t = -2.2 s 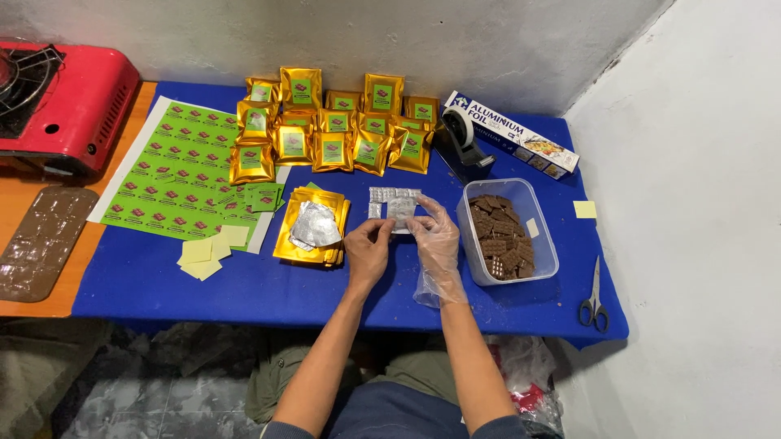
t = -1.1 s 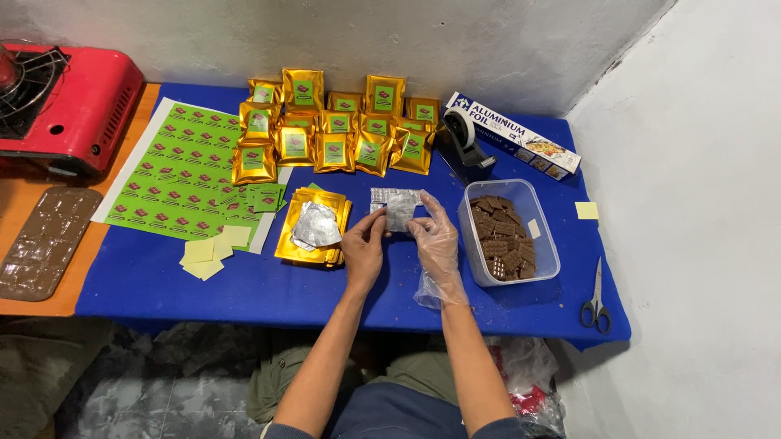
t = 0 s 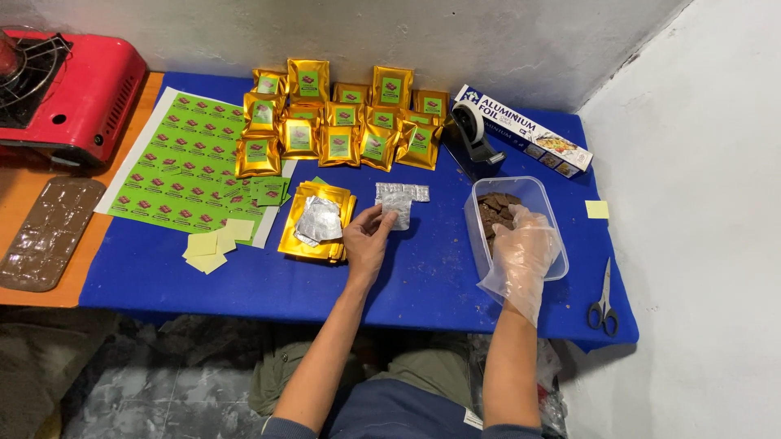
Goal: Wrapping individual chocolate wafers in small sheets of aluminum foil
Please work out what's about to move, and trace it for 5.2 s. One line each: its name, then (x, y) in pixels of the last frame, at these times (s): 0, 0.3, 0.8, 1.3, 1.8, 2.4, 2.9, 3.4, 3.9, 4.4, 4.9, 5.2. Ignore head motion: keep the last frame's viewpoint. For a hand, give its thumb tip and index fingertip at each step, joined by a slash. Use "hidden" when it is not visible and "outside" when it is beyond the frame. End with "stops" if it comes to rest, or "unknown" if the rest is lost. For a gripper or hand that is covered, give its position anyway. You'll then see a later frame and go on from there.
chocolate wafer: hidden (512, 223) (528, 211) (403, 219) (398, 215) hidden hidden hidden hidden hidden hidden hidden
left hand: (400, 211)/(387, 202) (400, 211)/(388, 204) (394, 209)/(391, 208) (390, 208)/(394, 206) (394, 213)/(394, 208) (402, 216)/(395, 211) (401, 216)/(396, 211) (402, 217)/(399, 209) (402, 219)/(401, 208) (393, 220)/(403, 216) (400, 218)/(400, 213) (400, 218)/(399, 208)
right hand: (498, 226)/(512, 209) (506, 226)/(515, 210) (512, 203)/(528, 185) (404, 217)/(413, 190) (400, 217)/(412, 192) (403, 219)/(414, 200) (403, 220)/(412, 205) (402, 220)/(411, 210) (403, 225)/(408, 213) (403, 226)/(407, 218) (402, 230)/(407, 221) (394, 239)/(402, 218)

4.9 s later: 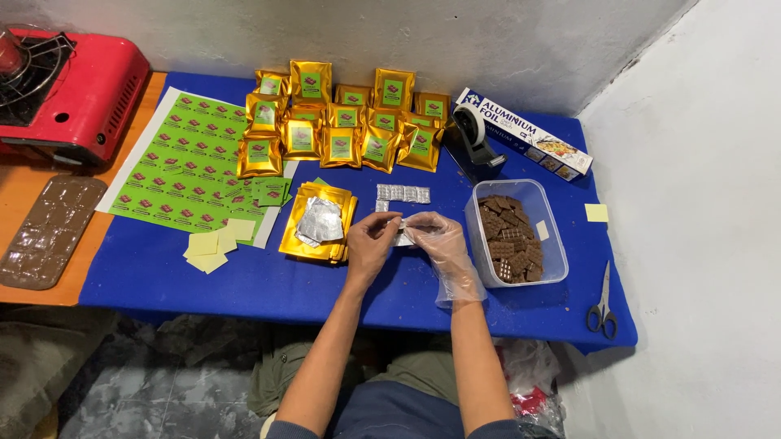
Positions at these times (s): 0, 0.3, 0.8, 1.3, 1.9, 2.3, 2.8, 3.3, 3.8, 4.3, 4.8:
left hand: (402, 218)/(402, 213) (402, 219)/(401, 209) (400, 218)/(399, 208) (403, 221)/(406, 212) (409, 228)/(407, 213) (407, 226)/(408, 214) (406, 227)/(402, 204) (404, 223)/(390, 201) (402, 220)/(391, 202) (406, 223)/(392, 201) (410, 226)/(397, 200)

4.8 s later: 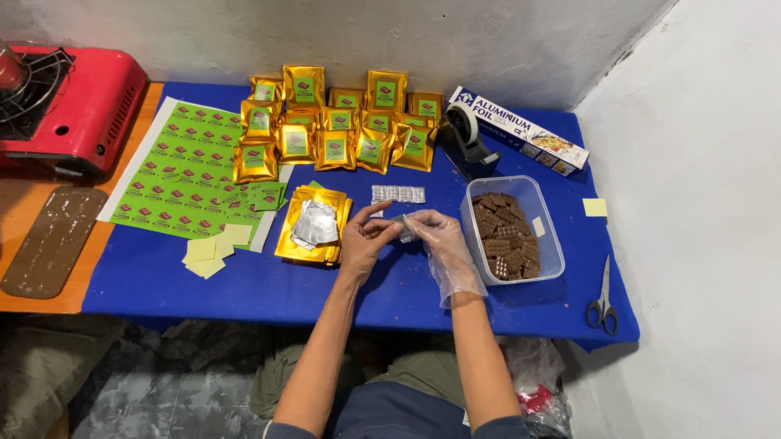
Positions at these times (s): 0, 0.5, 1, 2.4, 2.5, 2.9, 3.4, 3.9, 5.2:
left hand: (403, 227)/(389, 202) (405, 229)/(391, 201) (402, 227)/(389, 204) (403, 227)/(388, 200) (403, 227)/(390, 201) (403, 229)/(385, 193) (406, 239)/(381, 193) stops

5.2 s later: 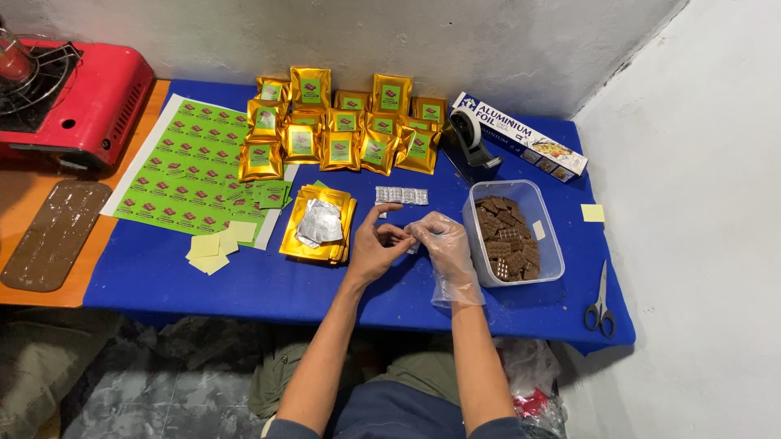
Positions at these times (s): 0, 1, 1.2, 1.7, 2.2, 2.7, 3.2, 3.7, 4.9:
small aluminum foil sheet: (412, 232) (414, 227) (416, 224) (399, 219) (402, 217) (406, 219) (405, 218) (404, 220) (410, 220)
left hand: (414, 242)/(402, 205) (413, 236)/(401, 207) (414, 236)/(400, 206) (403, 222)/(392, 197) (407, 223)/(396, 200) stops
right hand: (408, 225)/(409, 235) (412, 218)/(412, 235) (425, 206)/(415, 226) (400, 230)/(405, 226) (406, 221)/(409, 225) (414, 209)/(406, 218) (409, 209)/(403, 216) (407, 212)/(406, 217) (419, 203)/(408, 217)

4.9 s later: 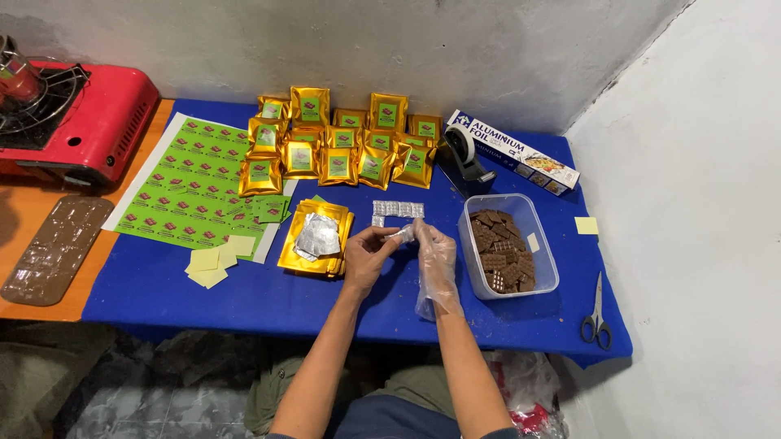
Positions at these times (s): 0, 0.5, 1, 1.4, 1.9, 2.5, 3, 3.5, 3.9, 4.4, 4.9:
left hand: (405, 235)/(401, 227) (401, 232)/(396, 224) (401, 232)/(398, 226) (400, 232)/(397, 226) (396, 229)/(392, 223) (394, 227)/(391, 223) (392, 226)/(388, 221) (395, 226)/(391, 218) (398, 227)/(392, 218) stops
right hand: (414, 217)/(403, 232) (415, 218)/(403, 234) (412, 219)/(402, 232) (416, 220)/(405, 233) (414, 215)/(400, 231) (396, 225)/(396, 242) (410, 220)/(402, 218) (396, 230)/(394, 213) (399, 227)/(397, 215) (400, 227)/(399, 228) (407, 220)/(402, 226)

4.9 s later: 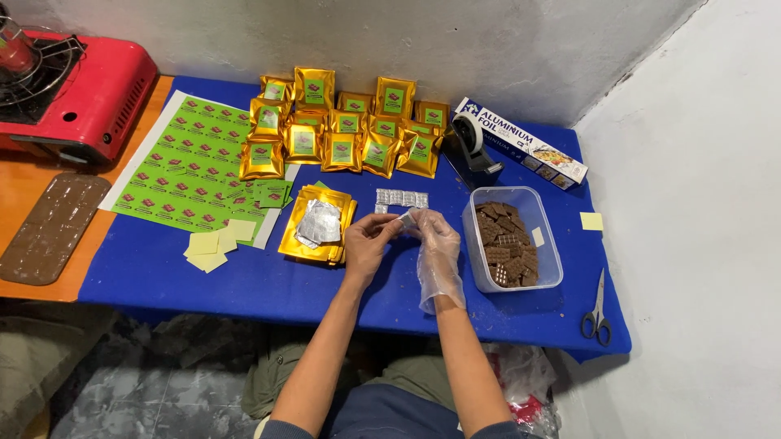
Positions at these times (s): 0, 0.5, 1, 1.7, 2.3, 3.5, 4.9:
left hand: (406, 219)/(400, 213) (412, 220)/(404, 214) (406, 217)/(402, 213) (402, 218)/(389, 199) (411, 234)/(400, 202) (412, 245)/(411, 214) (409, 233)/(400, 204)
right hand: (412, 209)/(407, 215) (408, 214)/(404, 217) (402, 221)/(407, 212) (402, 218)/(409, 213) (401, 221)/(405, 220) (406, 222)/(405, 237) (413, 213)/(404, 216)

